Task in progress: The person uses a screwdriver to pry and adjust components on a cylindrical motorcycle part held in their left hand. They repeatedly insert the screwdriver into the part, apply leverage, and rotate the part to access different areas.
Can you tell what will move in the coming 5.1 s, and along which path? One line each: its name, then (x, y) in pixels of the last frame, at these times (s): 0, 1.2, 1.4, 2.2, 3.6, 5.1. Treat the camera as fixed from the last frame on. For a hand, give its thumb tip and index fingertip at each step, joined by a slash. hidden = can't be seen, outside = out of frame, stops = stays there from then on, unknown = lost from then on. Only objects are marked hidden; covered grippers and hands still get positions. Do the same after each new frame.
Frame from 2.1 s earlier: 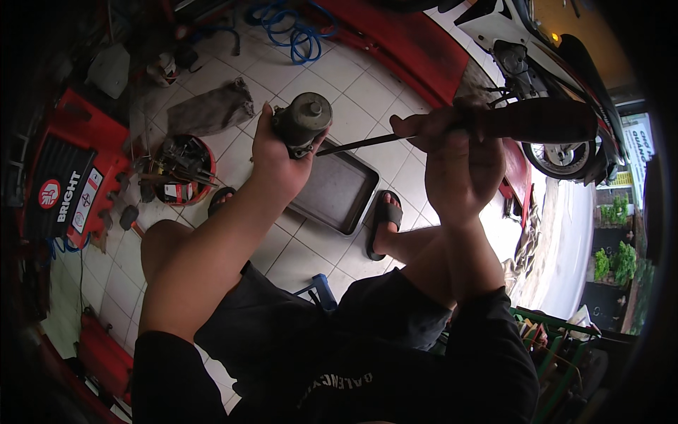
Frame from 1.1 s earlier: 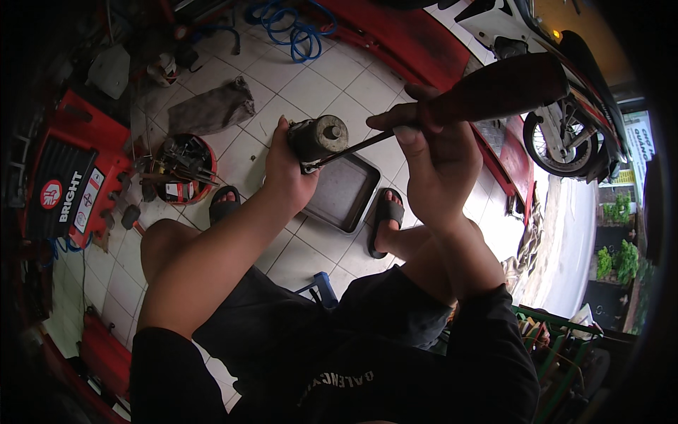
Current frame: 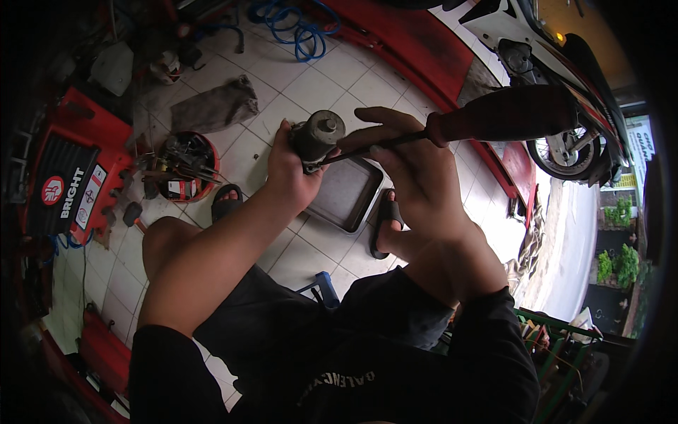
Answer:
dark cylindrical starter motor: (317, 137) (310, 146) (312, 147) (308, 150) (312, 151) (332, 170)
long red-handled screwdriver: (436, 130) (394, 140) (410, 133) (383, 130) (395, 148) (450, 226)
left hand: (284, 122)/(315, 115) (287, 128)/(315, 123) (289, 127)/(322, 125) (284, 131)/(315, 127) (284, 131)/(314, 127) (307, 148)/(324, 158)
right hand: (373, 155)/(364, 134) (351, 167)/(347, 150) (347, 167)/(345, 131) (339, 177)/(334, 140) (348, 184)/(338, 160) (544, 290)/(524, 270)

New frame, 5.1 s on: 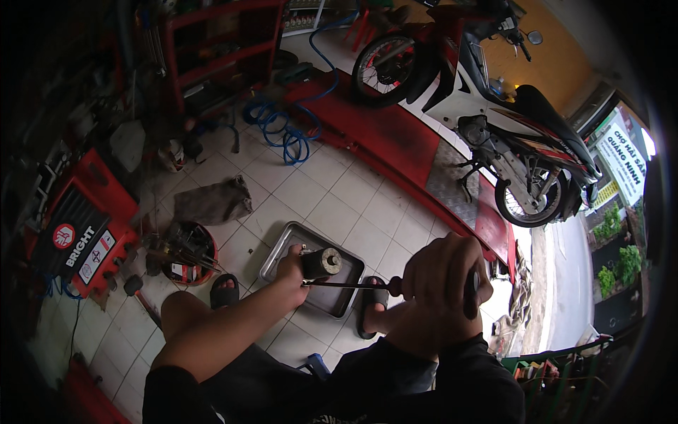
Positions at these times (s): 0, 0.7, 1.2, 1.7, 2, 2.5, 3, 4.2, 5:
dark cylindrical starter motor: (318, 263) (327, 285) (314, 272) (303, 252) (264, 225) (248, 229) (251, 288) (317, 319) (313, 315)
long red-handled screwdriver: (394, 286) (387, 313) (387, 291) (379, 260) (396, 243) (331, 265) (321, 282) (359, 302) (362, 294)
left hand: (297, 245)/(311, 253) (309, 262)/(316, 271) (291, 253)/(301, 260) (278, 234)/(289, 241) (242, 219)/(255, 222) (201, 197)/(238, 196) (210, 222)/(269, 247) (312, 283)/(331, 291) (316, 275)/(336, 284)
right hand: (477, 314)/(455, 305) (459, 339)/(451, 334) (461, 286)/(447, 299) (455, 255)/(432, 252) (400, 215)/(397, 212) (315, 273)/(321, 267) (301, 294)/(306, 285) (325, 314)/(325, 289) (335, 307)/(329, 277)

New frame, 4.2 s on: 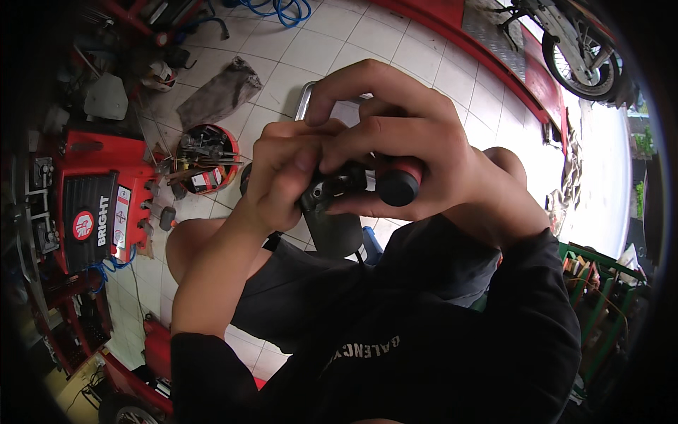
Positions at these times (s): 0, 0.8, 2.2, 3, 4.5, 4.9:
dark cylindrical starter motor: (333, 210) (329, 201) (257, 129) (184, 119) (213, 119) (275, 163)
long red-handled screwdriver: (396, 175) (400, 159) (432, 84) (359, 91) (322, 120) (372, 98)
left hand: (309, 153)/(352, 158) (321, 138)/(359, 146) (204, 70)/(265, 79) (140, 94)/(180, 72) (168, 98)/(196, 82) (253, 104)/(293, 110)
right hand: (342, 202)/(332, 160) (361, 184)/(340, 136) (424, 42)/outside (333, 84)/(346, 92) (307, 121)/(316, 116) (318, 112)/(315, 90)

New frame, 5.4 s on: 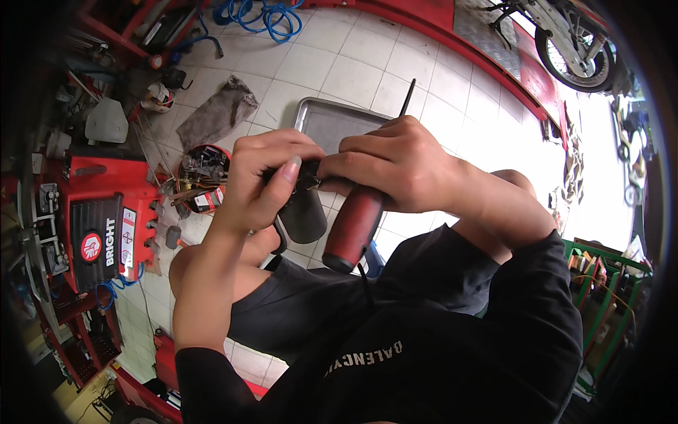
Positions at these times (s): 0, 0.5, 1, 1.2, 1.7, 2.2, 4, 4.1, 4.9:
dark cylindrical starter motor: (301, 206) (302, 204) (273, 197) (273, 201) (272, 204) (286, 214) (289, 221) (289, 221) (298, 227)
long red-handled screwdriver: (371, 185) (370, 184) (347, 166) (346, 172) (341, 174) (333, 167) (354, 188) (353, 188) (364, 200)
left hand: (299, 169)/(317, 156) (302, 174)/(315, 156) (262, 160)/(276, 146) (262, 163)/(269, 148) (258, 163)/(272, 152) (252, 170)/(267, 150) (275, 173)/(305, 160) (276, 175)/(305, 160) (291, 184)/(319, 168)
right hand: (342, 187)/(335, 168) (350, 192)/(328, 175) (334, 187)/(310, 159) (333, 194)/(307, 165) (330, 198)/(308, 174) (324, 194)/(297, 162) (309, 201)/(301, 178) (310, 202)/(301, 180) (323, 212)/(312, 186)

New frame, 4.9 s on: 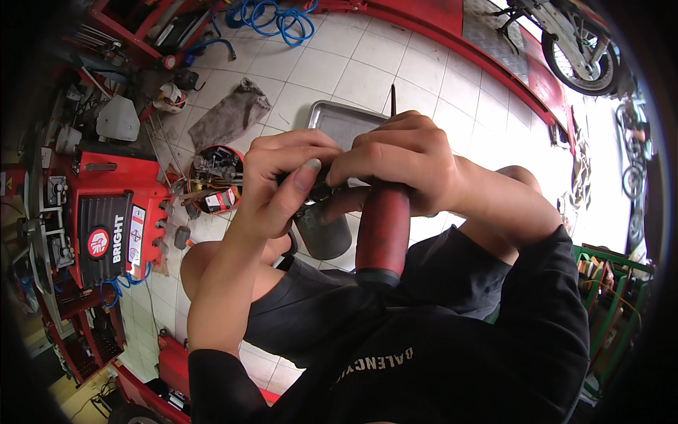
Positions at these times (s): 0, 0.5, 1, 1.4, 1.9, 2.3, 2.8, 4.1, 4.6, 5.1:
dark cylindrical starter motor: (321, 218) (323, 222) (323, 219) (319, 221) (318, 219) (310, 215) (273, 178) (308, 181) stops
long red-handled screwdriver: (388, 191) (390, 197) (404, 197) (404, 198) (389, 194) (456, 76) (414, 26) (523, 63) (510, 70) (508, 85)
left hand: (316, 173)/(342, 161) (323, 192)/(344, 167) (317, 183)/(345, 160) (313, 184)/(342, 162) (314, 180)/(342, 160) (299, 171)/(332, 161) (234, 124)/(287, 122) (285, 128)/(311, 125) (289, 129)/(314, 131) (291, 127)/(317, 131)
right hand: (346, 204)/(338, 175) (354, 205)/(350, 189) (346, 213)/(344, 187) (357, 207)/(344, 185) (356, 203)/(339, 181) (405, 139)/(380, 66) (397, 21)/(386, 21) (528, 52)/(473, 43) (504, 71)/(455, 58) (500, 87)/(452, 73)

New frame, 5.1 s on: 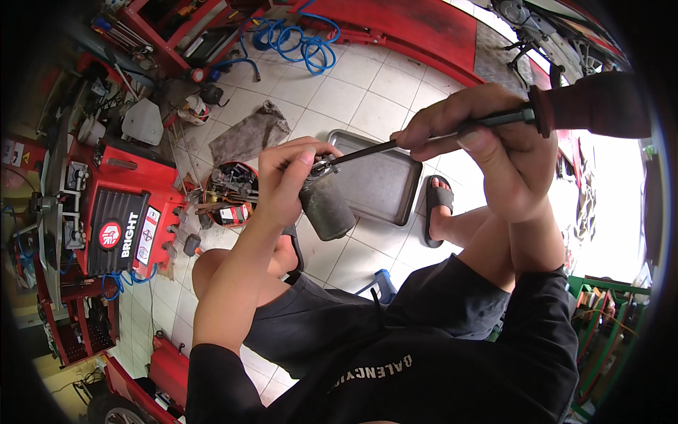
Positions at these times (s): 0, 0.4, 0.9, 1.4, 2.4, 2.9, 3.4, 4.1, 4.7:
dark cylindrical starter motor: (325, 200) (333, 202) (338, 201) (337, 202) (336, 209) (339, 211) (341, 207) (245, 169) (196, 185)
long red-handled screwdriver: (482, 122) (473, 103) (470, 100) (459, 88) (464, 87) (442, 68) (462, 83) (379, 111) (338, 168)
left hand: (312, 151)/(333, 157) (319, 150)/(336, 157) (325, 150)/(343, 155) (325, 148)/(342, 157) (327, 155)/(346, 162) (330, 157)/(351, 164) (328, 153)/(348, 155) (200, 131)/(239, 121) (167, 146)/(203, 137)
right hand: (473, 124)/(440, 114) (433, 108)/(421, 98) (421, 117)/(411, 93) (416, 112)/(399, 80) (400, 121)/(379, 80) (401, 113)/(379, 86) (393, 123)/(392, 112) (358, 126)/(357, 128) (331, 177)/(338, 176)

